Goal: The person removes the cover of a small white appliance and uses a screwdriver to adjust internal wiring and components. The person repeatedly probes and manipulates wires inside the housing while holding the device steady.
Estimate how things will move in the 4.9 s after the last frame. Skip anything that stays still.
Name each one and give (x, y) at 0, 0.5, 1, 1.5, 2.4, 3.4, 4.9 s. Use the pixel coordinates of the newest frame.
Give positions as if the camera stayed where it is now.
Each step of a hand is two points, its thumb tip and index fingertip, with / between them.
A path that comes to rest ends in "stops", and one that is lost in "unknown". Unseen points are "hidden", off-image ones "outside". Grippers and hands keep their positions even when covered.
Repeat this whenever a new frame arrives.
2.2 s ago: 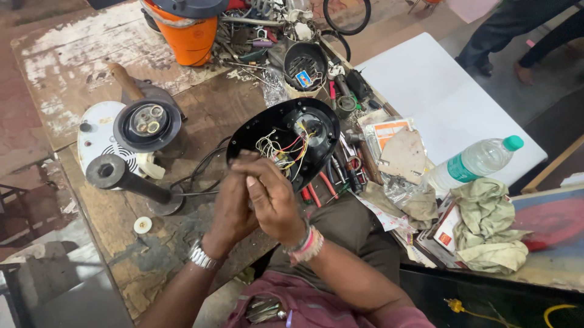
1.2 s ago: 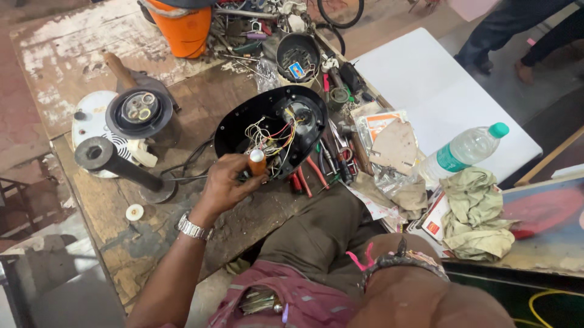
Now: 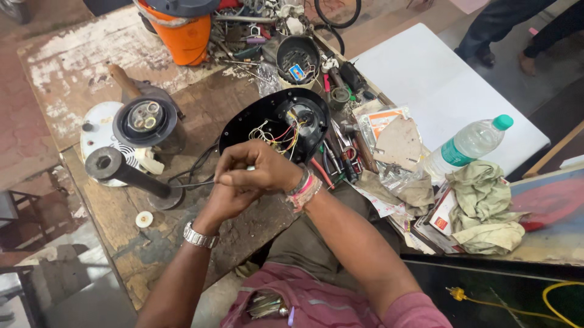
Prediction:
black appliance housing with wires: (276, 130) (274, 129) (272, 128) (270, 131) (272, 129) (267, 136) (252, 120)
orange-handled screwdriver: (251, 170) hidden hidden hidden (264, 164) (279, 153) (284, 198)
left hand: (264, 188)/(258, 164) (262, 181)/(256, 167) (262, 178)/(256, 161) (274, 183)/(260, 154) (255, 193)/(231, 160) (264, 190)/(248, 164) (234, 130)/(216, 112)
right hand: (225, 180)/(219, 175) (249, 177)/(235, 161) (250, 173)/(239, 158) (257, 146)/(262, 133) (256, 168)/(237, 152) (285, 159)/(278, 143) (276, 203)/(274, 197)

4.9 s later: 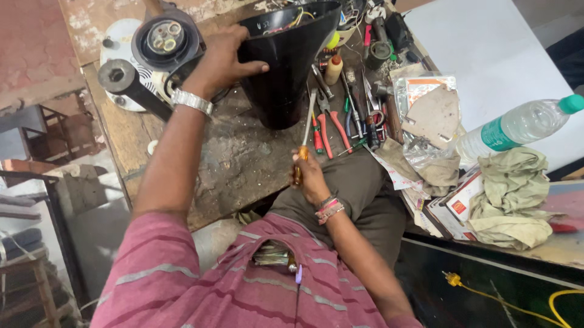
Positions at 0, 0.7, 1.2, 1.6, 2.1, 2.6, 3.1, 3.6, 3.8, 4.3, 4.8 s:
black appliance housing with wires: (285, 59) (279, 61) (291, 63) (291, 64) (288, 67) (288, 65) (287, 66) (292, 64) (293, 65) (294, 86) (301, 84)
orange-handled screwdriver: (302, 153) (317, 129) (320, 125) (299, 133) stops
small green screwdriver: hidden hidden hidden hidden hidden hidden hidden (297, 125) (299, 132) (327, 153) (333, 157)
left hand: (264, 67)/(248, 43) (261, 74)/(241, 52) (280, 79)/(260, 56) (280, 78)/(262, 56) (278, 79)/(263, 55) (280, 80)/(266, 54) (279, 78)/(264, 53) (278, 86)/(266, 60) (277, 94)/(265, 68) (269, 141)/(254, 126) (257, 112)/(244, 93)
right hand: (294, 156)/(292, 150) (310, 155)/(318, 132) (314, 157)/(329, 147) (351, 142)/(349, 139) (355, 141)/(353, 140) (328, 126)/(329, 113) (308, 119)/(318, 108) (289, 126)/(299, 118) (292, 134)/(302, 127) (322, 157)/(328, 148) (326, 156)/(332, 148)

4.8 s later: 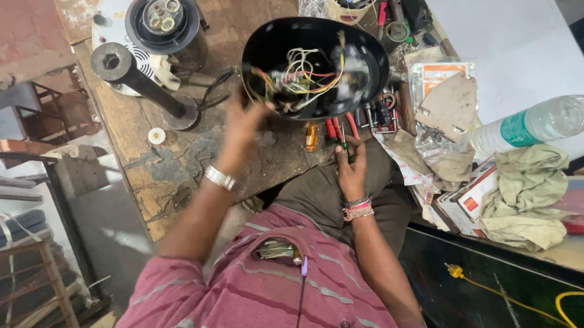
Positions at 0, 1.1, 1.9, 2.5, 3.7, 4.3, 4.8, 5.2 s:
black appliance housing with wires: (314, 69) (297, 82) (297, 87) (300, 88) (296, 93) (295, 102) stops
orange-handled screwdriver: (311, 136) hidden hidden (469, 57) (258, 44) (254, 52) (251, 58) (249, 63)
left hand: (267, 101)/(252, 79) (237, 59)/(252, 34) (240, 64)/(247, 60) (244, 59)/(258, 48) (244, 57)/(252, 50) (248, 57)/(250, 63) (247, 54)/(248, 50) (247, 58)/(249, 59)
right hand: (339, 145)/(345, 136) (339, 139)/(345, 123) (334, 144)/(328, 126) (439, 68)/(538, 58) (241, 56)/(253, 12) (228, 52)/(235, 20) (235, 48)/(222, 31) (243, 62)/(231, 38)

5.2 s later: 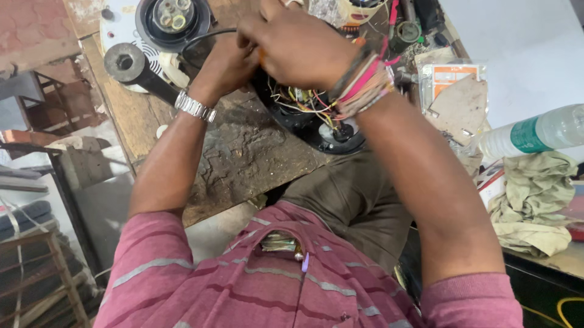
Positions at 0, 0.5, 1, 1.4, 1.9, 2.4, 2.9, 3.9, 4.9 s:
orange-handled screwdriver: (262, 55) (296, 44) (446, 87) (389, 87) (376, 82) (356, 76) (369, 60) (351, 117) (311, 114)
right hand: (258, 54)/(247, 29) (288, 51)/(301, 2) (432, 84)/(508, 72) (383, 94)/(418, 63) (369, 87)/(392, 54) (368, 74)/(368, 58) (350, 63)/(358, 30) (331, 121)/(359, 94) (300, 120)/(310, 100)

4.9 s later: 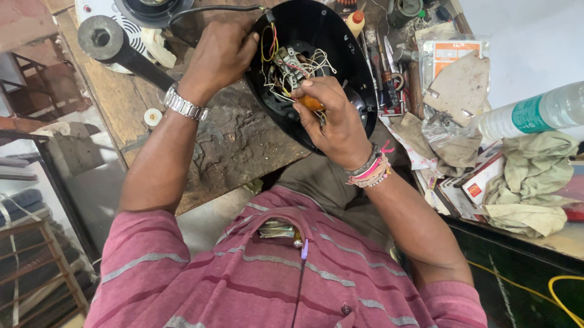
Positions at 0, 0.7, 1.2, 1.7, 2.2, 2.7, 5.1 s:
black appliance housing with wires: (310, 75) (310, 76) (310, 75) (307, 70) (313, 80) (310, 88) (313, 89)
orange-handled screwdriver: (308, 101) hidden hidden hidden (303, 81) (367, 36) hidden
right hand: (297, 108)/(307, 86) (284, 107)/(283, 94) (280, 106)/(286, 72) (283, 101)/(271, 82) (288, 93)/(307, 46) (350, 33)/outside unknown

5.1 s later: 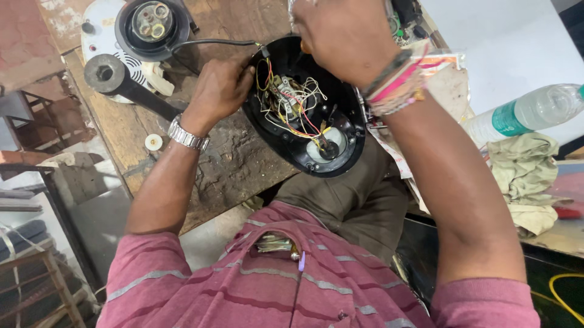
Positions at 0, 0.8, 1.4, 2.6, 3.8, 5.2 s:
black appliance housing with wires: (305, 107) (304, 104) (305, 103) (300, 90) (300, 96) (300, 100)
orange-handled screwdriver: hidden (310, 48) (306, 48) (338, 41) (265, 68) hidden
left hand: (252, 69)/(256, 56) (252, 68)/(254, 58) (253, 63)/(255, 53) (248, 53)/(249, 43) (248, 58)/(251, 46) (253, 59)/(251, 46)

